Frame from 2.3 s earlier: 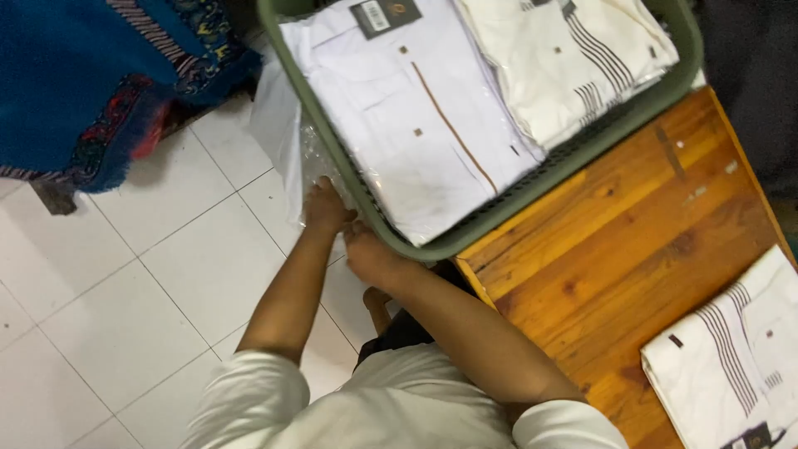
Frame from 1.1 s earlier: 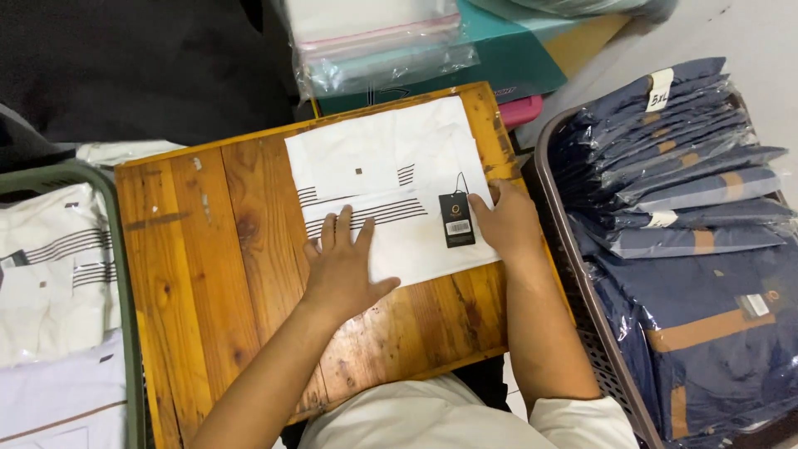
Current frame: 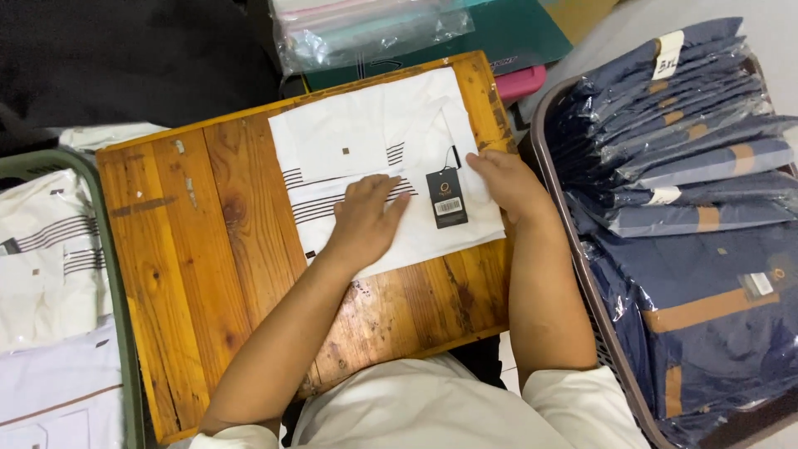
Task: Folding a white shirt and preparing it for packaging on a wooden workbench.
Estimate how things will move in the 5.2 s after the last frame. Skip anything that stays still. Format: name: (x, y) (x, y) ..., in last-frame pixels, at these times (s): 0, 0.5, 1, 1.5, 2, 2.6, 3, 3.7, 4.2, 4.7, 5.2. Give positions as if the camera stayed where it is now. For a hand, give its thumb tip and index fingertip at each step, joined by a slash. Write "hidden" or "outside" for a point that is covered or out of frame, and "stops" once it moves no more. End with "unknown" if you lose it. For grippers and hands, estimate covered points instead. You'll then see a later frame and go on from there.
white shirt with dark stripes: (387, 172) (395, 176) (386, 172) (386, 171) (378, 180) (302, 202) (317, 202) (306, 202) (305, 201) (330, 198) (384, 173)
left hand: (408, 196)/(399, 183) (407, 144)/(396, 161) (388, 169)/(376, 164) (390, 165)/(378, 163) (330, 186)/(325, 189) (152, 246)/(133, 233) (144, 251)/(92, 240) (282, 285)/(236, 222) (252, 281)/(205, 224) (316, 297)/(287, 222) (313, 300)/(283, 221)
right hand: (469, 151)/(465, 165) (376, 201)/(387, 169) (449, 196)/(467, 172) (407, 184)/(422, 176) (352, 229)/(338, 207) (470, 145)/(485, 134) (401, 177)/(426, 141) (347, 215)/(356, 185) (366, 180)/(373, 170) (516, 97)/(524, 87) (708, 91)/(707, 86)

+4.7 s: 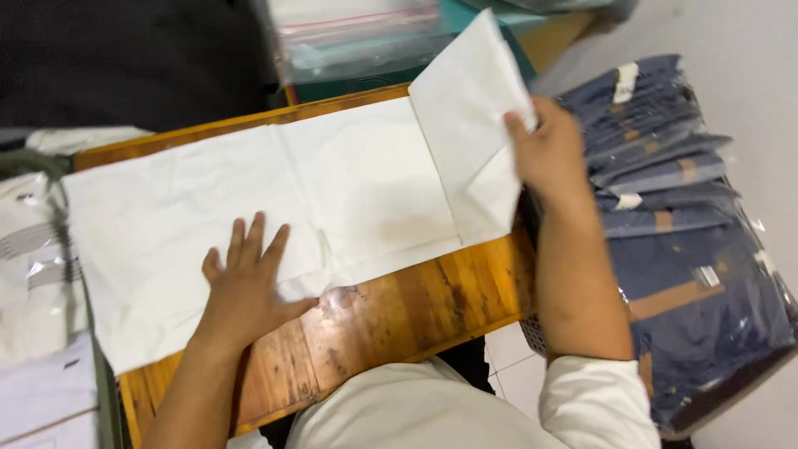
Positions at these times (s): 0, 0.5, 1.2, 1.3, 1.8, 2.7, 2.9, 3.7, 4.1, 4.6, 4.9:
white shirt with dark stripes: (330, 206) (381, 183) (390, 191) (386, 194) (367, 204) (354, 201) (359, 196) (339, 209) (336, 209) (330, 205) (321, 210)
left hand: (317, 304)/(286, 230) (313, 308)/(282, 229) (186, 317)/(185, 266) (183, 308)/(181, 269) (156, 285)/(166, 266) (140, 303)/(155, 256) (140, 298)/(163, 267) (130, 314)/(103, 271) (134, 324)/(122, 321) (150, 299)/(137, 287) (93, 281)/(94, 254)
right hand: (508, 113)/(514, 105) (657, 114)/(655, 110) (374, 252)/(360, 196) (346, 281)/(333, 218) (313, 264)/(300, 243) (303, 234)/(287, 220) (314, 242)/(294, 231) (282, 278)/(267, 239) (262, 300)/(246, 259) (235, 294)/(223, 256) (208, 235)/(198, 226)

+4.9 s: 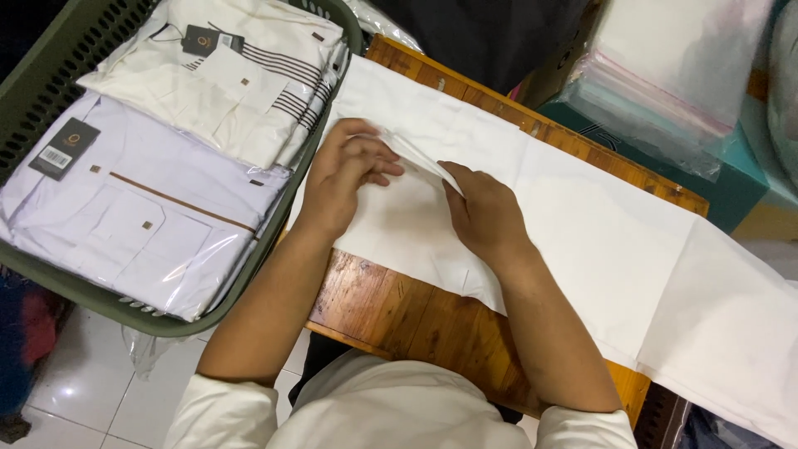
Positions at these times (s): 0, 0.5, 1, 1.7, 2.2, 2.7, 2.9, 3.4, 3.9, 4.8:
white shirt with dark stripes: (574, 243) (568, 238) (572, 240) (576, 244) (566, 252) (562, 254) (563, 257) (552, 250) (558, 261) (577, 253)
left hand: (371, 156)/(377, 134) (398, 163)/(388, 104) (399, 127)/(392, 82) (359, 78)/(358, 88) (358, 66)/(349, 77) (355, 62)/(352, 66) (371, 71)/(361, 43) (521, 246)/(534, 224) (513, 289)/(541, 280) (646, 363)/(648, 361)
right hand: (450, 181)/(442, 166) (465, 203)/(450, 176) (457, 220)/(439, 188) (413, 243)/(390, 218) (392, 254)/(376, 228) (388, 255)/(369, 226) (383, 258)/(365, 227) (507, 285)/(501, 286) (771, 422)/outside outside

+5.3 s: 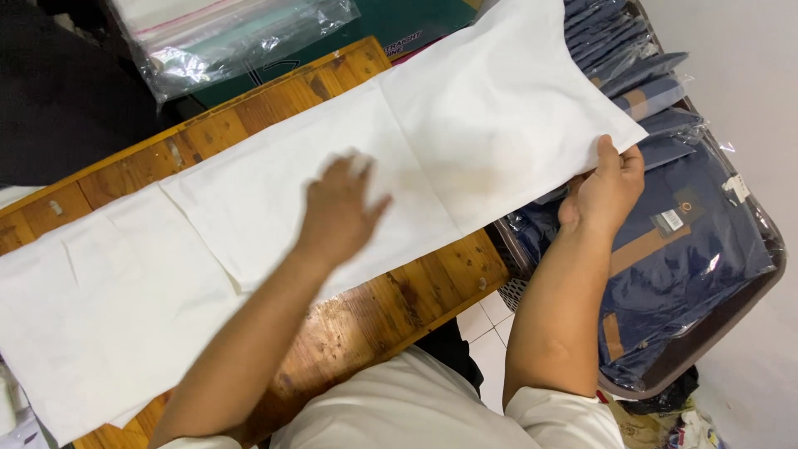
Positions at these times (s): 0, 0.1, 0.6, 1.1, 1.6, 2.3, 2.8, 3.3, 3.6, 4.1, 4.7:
white shirt with dark stripes: (318, 200) (316, 200) (315, 204) (318, 201) (316, 207) (300, 217) (295, 218) (289, 227) (295, 224) (311, 213) (297, 222)
left hand: (388, 199)/(368, 164) (357, 179)/(320, 147) (423, 154)/(403, 107) (416, 220)/(412, 174) (118, 348)/(99, 328) (114, 410)/(101, 390) (50, 379)/(58, 372) (77, 419)/(83, 398) (88, 416)/(93, 408) (55, 346)/(57, 338) (124, 435)/(106, 404)
right hand: (606, 142)/(614, 139) (601, 145)/(611, 143) (593, 144)/(620, 143) (605, 139)/(619, 141) (430, 147)/(438, 125) (272, 315)/(237, 301) (233, 267)/(230, 256) (240, 329)/(223, 296) (248, 328)/(242, 323) (225, 259)/(218, 242) (272, 342)/(240, 311)

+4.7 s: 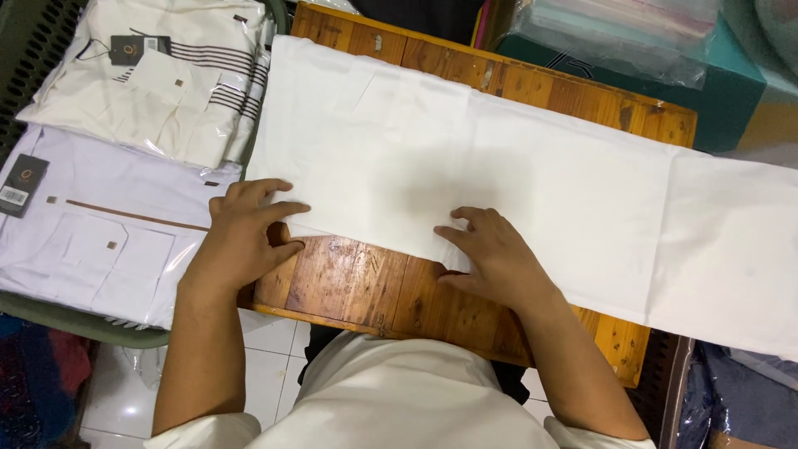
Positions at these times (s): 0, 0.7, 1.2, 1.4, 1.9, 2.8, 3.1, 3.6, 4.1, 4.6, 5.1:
white shirt with dark stripes: (542, 206) (529, 202) (528, 199) (534, 198) (535, 197) (519, 192) (532, 196) (524, 195) (562, 209) (534, 200) (518, 193)
left hand: (295, 247)/(303, 215) (295, 229)/(307, 222) (295, 168)/(304, 166) (300, 131)/(309, 131) (305, 122)/(302, 109) (558, 234)/(578, 205) (601, 254)/(607, 239) (604, 244)/(624, 218) (293, 147)/(261, 126) (287, 153)/(250, 146) (266, 146)/(250, 130)
right hand: (444, 275)/(442, 233) (461, 241)/(441, 220) (468, 205)/(461, 176) (476, 174)/(469, 154) (472, 146)/(478, 137) (683, 322)/(700, 283) (750, 347)/(754, 334) outside (780, 370)/outside (360, 210)/(355, 173) (293, 206)/(303, 157)

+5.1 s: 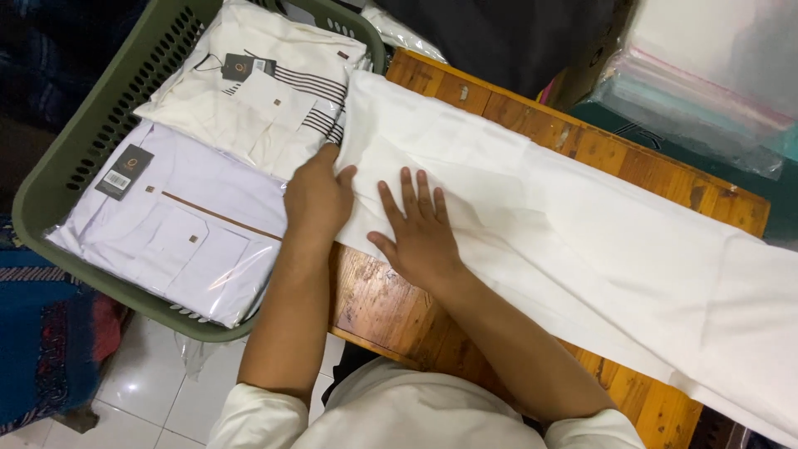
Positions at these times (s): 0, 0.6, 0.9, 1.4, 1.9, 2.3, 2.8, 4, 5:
white shirt with dark stripes: (586, 256) (544, 245) (523, 229) (594, 258) (606, 263) (588, 254) (611, 257) (523, 241) (488, 235)
left hand: (351, 171)/(337, 153) (324, 157)/(293, 125) (525, 257)/(546, 239) (585, 315)/(578, 316) (601, 282)/(584, 279) (526, 226)/(503, 228) (516, 249)/(509, 195) (403, 228)/(373, 141) (529, 185)/(524, 170)
right hand: (367, 231)/(382, 186) (456, 270)/(466, 231) (691, 419)/(716, 383) outside outside outside outside (749, 384)/(790, 370) (716, 310)/(756, 301)

